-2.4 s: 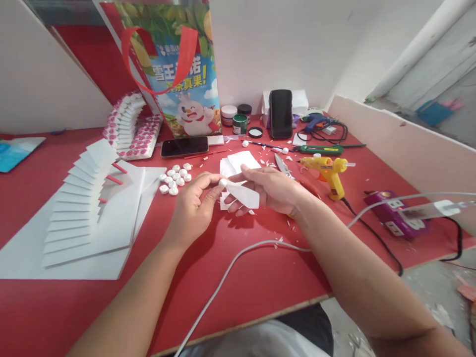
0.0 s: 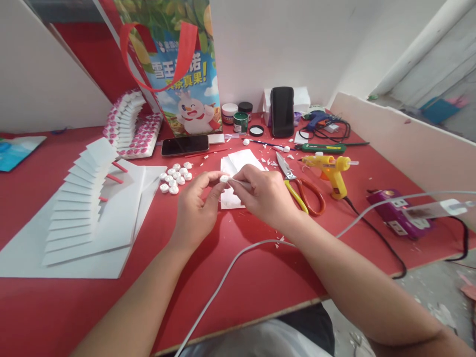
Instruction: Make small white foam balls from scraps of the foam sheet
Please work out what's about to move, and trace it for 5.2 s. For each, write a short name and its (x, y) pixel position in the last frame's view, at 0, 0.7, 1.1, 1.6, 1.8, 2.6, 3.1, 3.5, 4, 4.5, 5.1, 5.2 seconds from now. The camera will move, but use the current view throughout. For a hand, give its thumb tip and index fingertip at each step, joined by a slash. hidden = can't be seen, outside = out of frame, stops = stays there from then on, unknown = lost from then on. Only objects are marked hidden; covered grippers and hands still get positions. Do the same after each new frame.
small white ball wrapped in thin white sheet: (225, 179) (229, 184) (226, 181) (224, 179) (223, 179) (227, 184) (204, 176) (211, 181) (224, 185) (225, 184) (227, 187) (227, 187)
left hand: (226, 183)/(227, 177) (222, 180)/(228, 176) (220, 180)/(229, 176) (222, 180)/(228, 176) (223, 182)/(228, 178) (229, 186)/(229, 179) (217, 179)/(213, 181) (223, 187)/(214, 187) (231, 191)/(225, 196) (229, 183)/(233, 180) (229, 187)/(233, 184) (230, 187)/(233, 185)
right hand: (229, 182)/(235, 189) (233, 172)/(226, 184) (223, 188)/(230, 197) (223, 182)/(227, 182) (226, 182)/(237, 198) (236, 189)/(234, 199) (243, 149)/(232, 185) (232, 172)/(232, 174) (237, 191)/(233, 186) (237, 177)/(244, 186) (221, 192)/(235, 199) (228, 191)/(235, 197)

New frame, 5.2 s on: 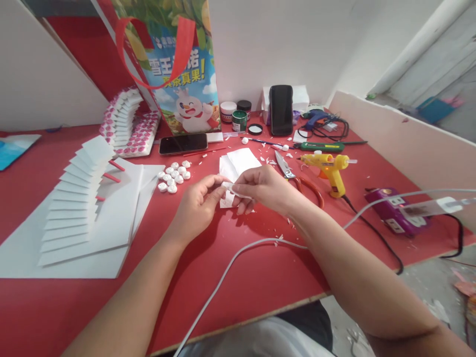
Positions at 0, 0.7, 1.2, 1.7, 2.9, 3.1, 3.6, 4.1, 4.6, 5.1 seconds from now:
left hand: (229, 186)/(233, 183) (230, 188)/(234, 185) (223, 181)/(227, 177) (223, 180)/(226, 175) (225, 182)/(230, 179) (224, 181)/(227, 175) (225, 182)/(229, 176) (222, 180)/(228, 173) (229, 189)/(230, 181) (228, 182)/(229, 181)
right hand: (227, 189)/(235, 195) (227, 194)/(233, 201) (228, 182)/(230, 185) (225, 186)/(229, 184) (227, 185)/(231, 195) (223, 183)/(230, 193) (229, 183)/(241, 195) stops

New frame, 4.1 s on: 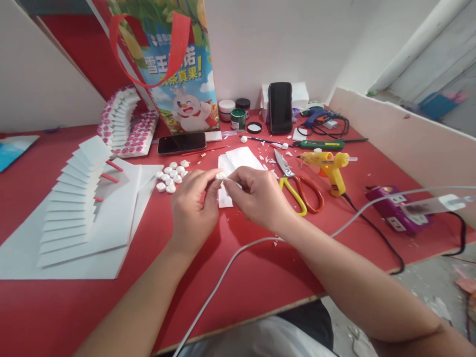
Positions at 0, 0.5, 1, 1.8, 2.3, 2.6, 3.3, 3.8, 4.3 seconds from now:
small white ball wrapped in thin white sheet: (221, 177) (226, 183) (224, 180) (222, 181) (222, 180) (222, 177) (227, 182) (215, 179) (209, 179)
left hand: (220, 180)/(226, 173) (227, 188)/(228, 181) (226, 182)/(227, 180) (222, 182)/(228, 180) (223, 182)/(227, 178) (223, 180)/(228, 175) (228, 186)/(234, 177) (219, 177)/(223, 181) (215, 187)/(212, 184)
right hand: (226, 182)/(236, 195) (230, 185)/(236, 194) (232, 187)/(236, 194) (226, 176)/(227, 189) (227, 181)/(235, 196) (229, 183)/(232, 196) (239, 187)/(238, 196) (228, 193)/(230, 192) (241, 176)/(236, 182)

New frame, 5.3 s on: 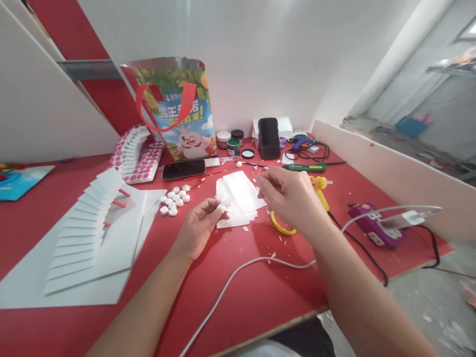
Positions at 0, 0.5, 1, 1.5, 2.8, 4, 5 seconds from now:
small white ball wrapped in thin white sheet: (224, 206) (228, 213) (219, 205) (212, 201) (219, 202) stops
yellow hot glue gun: (319, 187) (312, 187) (326, 182) (259, 194) (253, 201) stops
left hand: (225, 208)/(222, 205) (232, 213)/(226, 212) (222, 204)/(216, 207) (217, 199)/(211, 200) (221, 201)/(215, 203) stops
right hand: (261, 180)/(266, 195) (311, 202)/(317, 196) (308, 191)/(305, 188) (244, 200)/(249, 215) (239, 206)/(258, 229) (240, 208)/(258, 227) (241, 204)/(258, 222)

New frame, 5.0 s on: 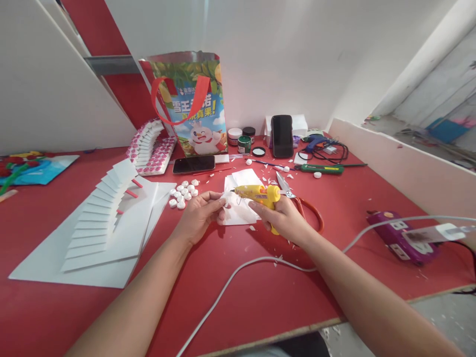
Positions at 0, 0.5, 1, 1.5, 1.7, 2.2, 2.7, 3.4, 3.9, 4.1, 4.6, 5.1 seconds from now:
small white ball wrapped in thin white sheet: (228, 198) (224, 198) (225, 198) (225, 196) (228, 203) (230, 203) (233, 206) (237, 208) (238, 209) (236, 208) stops
yellow hot glue gun: (264, 197) (261, 201) (264, 198) (275, 189) (300, 182) (328, 189) stops
left hand: (229, 199)/(223, 199) (225, 196)/(222, 199) (224, 198)/(220, 201) (226, 198)/(221, 201) (230, 202)/(227, 202) (232, 204)/(227, 202) (236, 210)/(231, 207) (241, 212)/(236, 208) (241, 213)/(236, 209) (239, 212)/(235, 209) stops
right hand: (249, 202)/(265, 222) (246, 207)/(258, 224) (248, 204)/(261, 223) (259, 192)/(272, 215) (282, 185)/(292, 199) (310, 192)/(324, 206) (322, 216)/(318, 218) (245, 202)/(245, 203) (246, 204)/(248, 205) (246, 204)/(246, 205) (244, 206)/(242, 208) (244, 207)/(241, 210)

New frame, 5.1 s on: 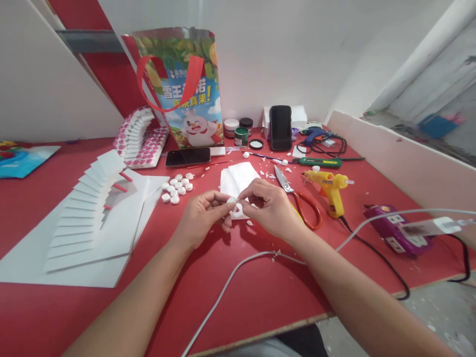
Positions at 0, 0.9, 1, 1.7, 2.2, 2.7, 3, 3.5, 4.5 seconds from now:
small white ball wrapped in thin white sheet: (232, 201) (230, 201) (230, 201) (228, 202) (225, 201) (223, 201) (221, 196) (222, 197) (227, 195)
left hand: (236, 203)/(232, 203) (236, 201)/(232, 196) (236, 203)/(233, 196) (236, 204)/(229, 202) (234, 203)/(227, 201) (234, 202)/(226, 202) (226, 197)/(222, 195) (225, 197)/(227, 194) (232, 200)/(231, 187)
right hand: (242, 202)/(239, 205) (243, 202)/(235, 203) (243, 203)/(234, 204) (240, 205)/(231, 204) (236, 212)/(227, 208) (233, 215)/(228, 209) (236, 215)/(220, 199) (237, 212)/(220, 202) (235, 201)/(229, 197)

